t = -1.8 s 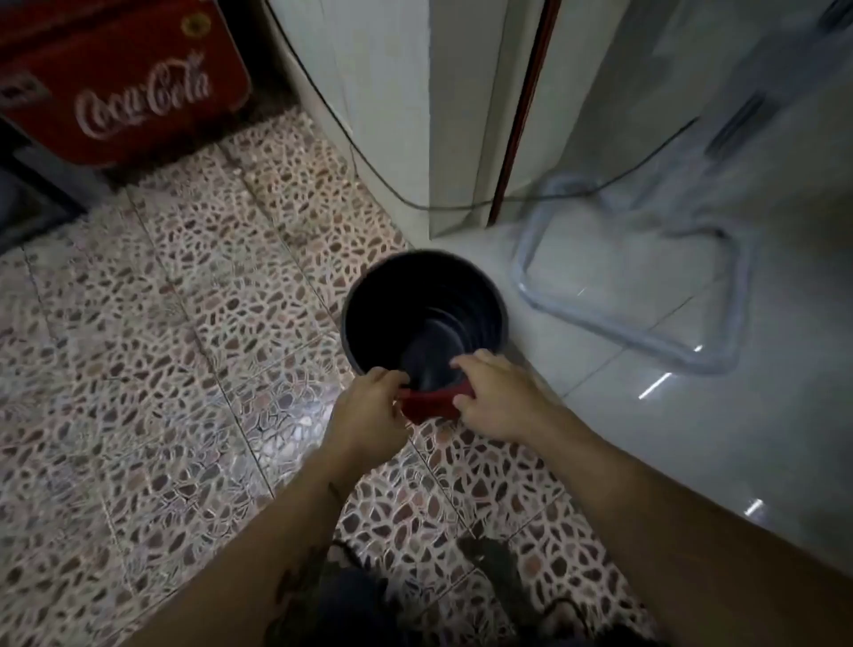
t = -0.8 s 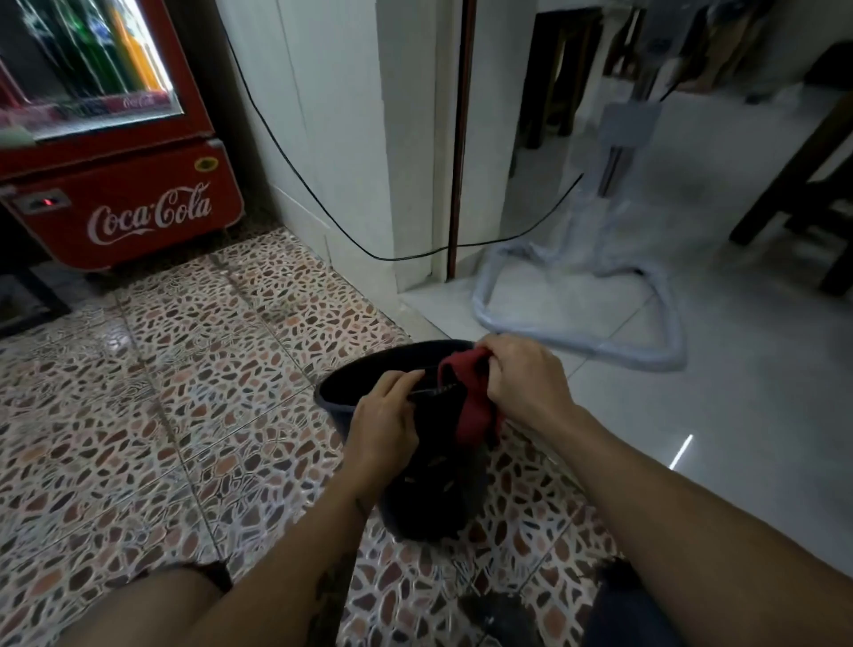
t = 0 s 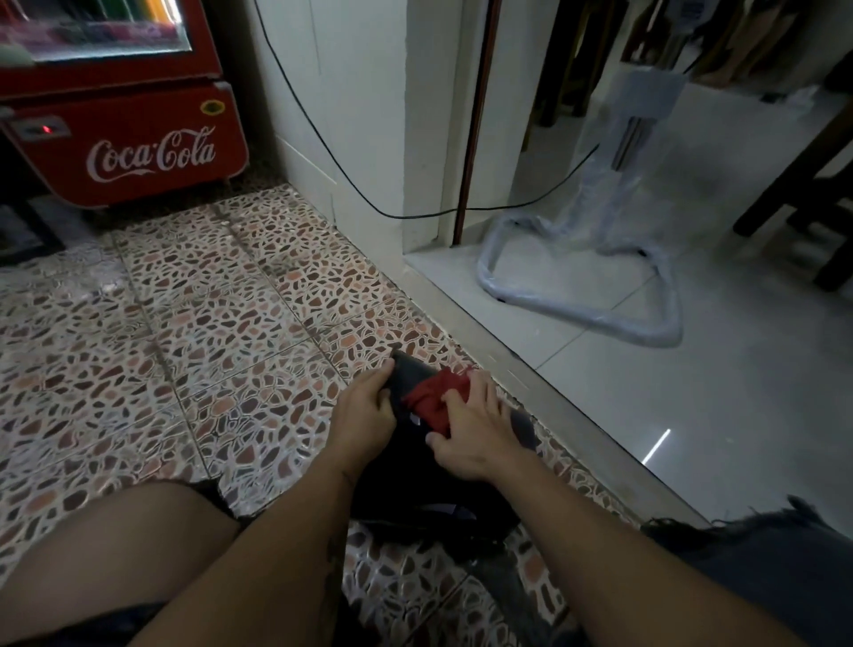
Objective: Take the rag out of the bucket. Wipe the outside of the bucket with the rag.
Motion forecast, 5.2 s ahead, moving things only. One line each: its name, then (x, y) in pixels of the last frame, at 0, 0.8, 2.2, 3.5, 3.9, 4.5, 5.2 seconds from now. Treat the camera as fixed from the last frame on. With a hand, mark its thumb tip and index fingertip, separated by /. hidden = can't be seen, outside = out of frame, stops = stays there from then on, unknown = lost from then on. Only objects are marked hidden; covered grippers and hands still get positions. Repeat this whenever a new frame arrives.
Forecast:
black plastic bucket: (429, 460) (435, 439) (437, 450) (440, 461) (445, 452) (455, 448) (451, 456)
red rag: (439, 399) (446, 374) (486, 395) (468, 393) (487, 401) (467, 404) (463, 394)
left hand: (382, 392)/(390, 361) (382, 365)/(392, 345) (383, 367)/(390, 347) (384, 362)/(389, 357) (398, 365)/(398, 353) (401, 391)/(404, 354) (401, 386)/(408, 357)
right hand: (430, 436)/(445, 401) (426, 382)/(427, 355) (469, 388)/(468, 377) (452, 391)/(448, 377) (475, 399)/(467, 380) (445, 427)/(445, 383) (448, 400)/(439, 372)

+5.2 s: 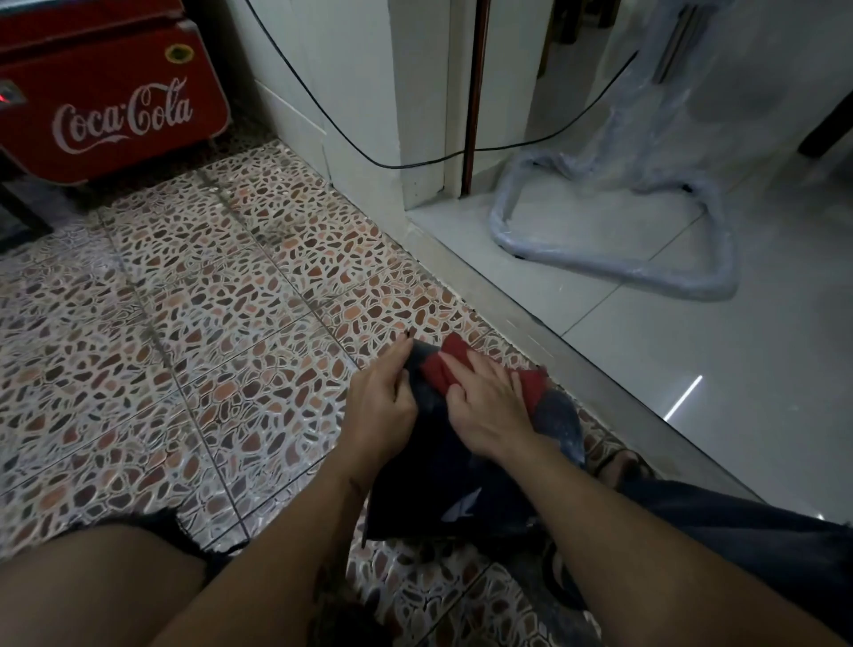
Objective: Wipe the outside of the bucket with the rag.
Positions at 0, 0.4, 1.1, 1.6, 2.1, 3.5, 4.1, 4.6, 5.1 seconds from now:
red rag: (477, 375) (463, 383) (477, 389) (465, 398) (474, 406) (487, 414) (490, 431) (511, 376) (506, 429)
left hand: (402, 372)/(409, 337) (398, 369)/(405, 341) (397, 366)/(406, 341) (394, 362)/(407, 339) (399, 358)/(410, 336) (392, 373)/(395, 343) (391, 362)/(399, 336) (392, 379)/(392, 343) (399, 354)/(403, 329)
right hand: (459, 384)/(448, 350) (451, 407)/(423, 368) (489, 412)/(444, 380) (461, 431)/(414, 393) (477, 440)/(438, 398) (475, 437)/(476, 385) (491, 473)/(484, 407) (514, 381)/(508, 370) (489, 465)/(490, 401)

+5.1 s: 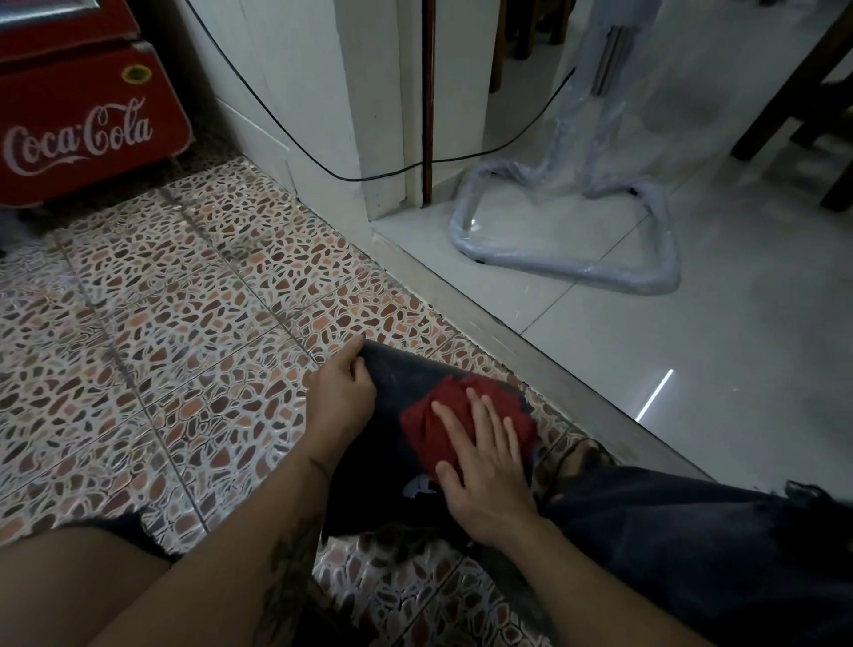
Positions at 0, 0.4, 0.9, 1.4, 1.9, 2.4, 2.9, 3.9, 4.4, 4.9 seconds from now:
black plastic bucket: (424, 443) (429, 441) (431, 436) (424, 441) (422, 432) (424, 440) (430, 438) (427, 426) stops
red rag: (464, 423) (470, 402) (483, 382) (457, 416) (427, 400) (422, 363) (491, 389) (435, 347) (441, 402) (439, 394)
left hand: (358, 357)/(363, 333) (354, 350)/(354, 332) (367, 395)/(359, 347) (357, 364)/(356, 335) (350, 355)/(354, 333) (350, 363)/(355, 336) (364, 399)/(354, 353) (361, 368)/(362, 340) stops
right hand: (449, 458)/(448, 397) (449, 421)/(446, 371) (479, 398)/(473, 359) (456, 448)/(434, 395) (403, 428)/(387, 383) (400, 370)/(398, 342) (484, 402)/(489, 367) (419, 340)/(419, 327) (413, 415)/(408, 371) (424, 425)/(398, 383)

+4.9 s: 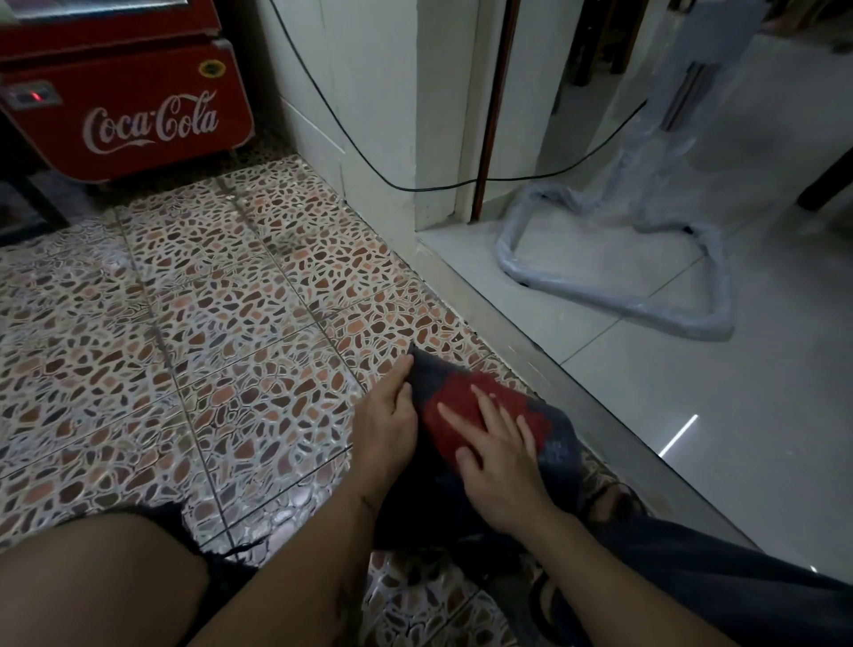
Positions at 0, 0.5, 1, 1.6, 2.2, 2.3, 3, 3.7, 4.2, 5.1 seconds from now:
black plastic bucket: (469, 454) (486, 462) (474, 462) (475, 479) (487, 488) (488, 483) (484, 487) (484, 460) (467, 504) (476, 505)
red rag: (480, 419) (545, 427) (513, 452) (478, 400) (469, 402) (483, 397) (518, 438) (507, 395) (502, 420) (477, 420)
left hand: (405, 385)/(411, 354) (446, 398)/(424, 350) (437, 391)/(422, 342) (431, 433)/(416, 372) (443, 440)/(425, 376) (446, 438)/(428, 372) (439, 392)/(429, 360) (415, 403)/(428, 369) (397, 399)/(408, 378) (405, 398)/(419, 378)
right hand: (461, 449)/(439, 402) (537, 435)/(540, 402) (490, 491)/(490, 428) (468, 413)/(452, 379) (488, 421)/(454, 389) (497, 410)/(467, 385) (514, 462)/(486, 421) (495, 411)/(479, 375) (492, 422)/(493, 399) (455, 435)/(447, 392)

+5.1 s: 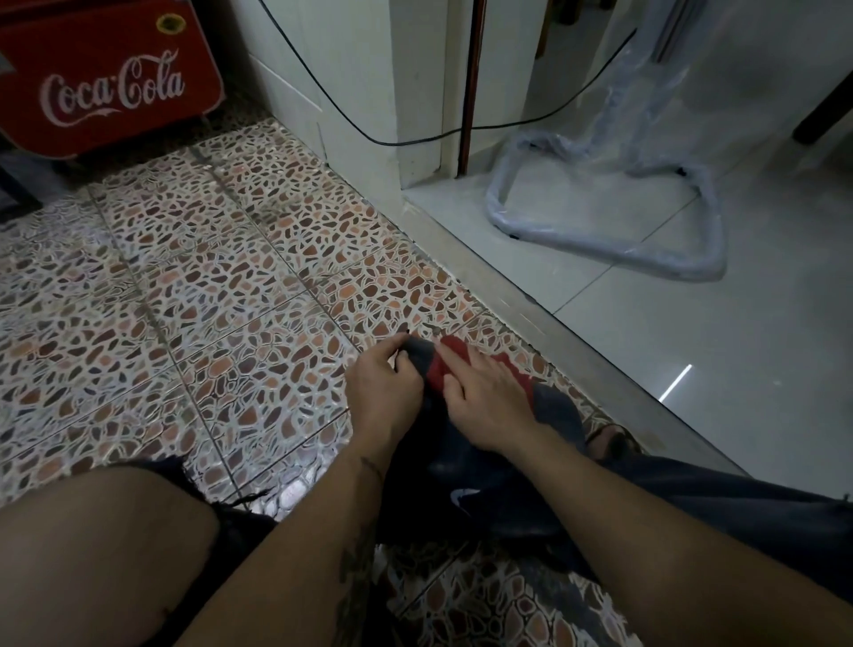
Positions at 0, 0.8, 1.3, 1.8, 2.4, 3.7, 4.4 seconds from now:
black plastic bucket: (475, 447) (483, 431) (478, 421) (474, 428) (487, 419) stops
red rag: (472, 368) (540, 375) (533, 387) (471, 361) (496, 344) (491, 361) (477, 358)
left hand: (399, 350)/(412, 330) (409, 378)/(418, 335) (409, 340)/(410, 307) (402, 359)/(405, 324) (419, 344)/(422, 313) (408, 350)/(424, 321) (415, 352)/(427, 326)
right hand: (450, 383)/(441, 344) (522, 374)/(534, 341) (504, 402)/(521, 351) (445, 369)/(442, 328) (495, 334)/(488, 340) (483, 392)/(456, 341) (456, 384)/(437, 332)

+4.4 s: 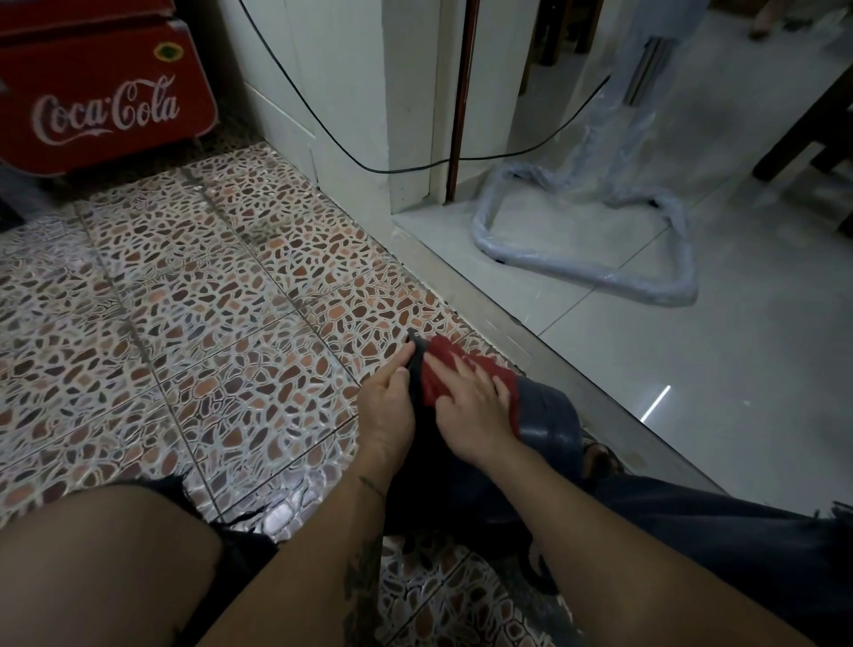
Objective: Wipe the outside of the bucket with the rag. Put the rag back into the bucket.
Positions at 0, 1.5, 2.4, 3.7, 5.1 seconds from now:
black plastic bucket: (475, 440) (482, 419) (487, 419) (412, 341) (393, 364)
red rag: (467, 379) (496, 358) (524, 363) (536, 402) (500, 438)
left hand: (406, 373)/(418, 348) (422, 359)/(420, 322) (422, 356)/(422, 319) (414, 315)/(444, 275) (476, 389)/(476, 379)
right hand: (447, 404)/(428, 353) (475, 354)/(472, 327) (512, 357)/(506, 343) (540, 384)/(526, 362) (516, 372)/(513, 320)

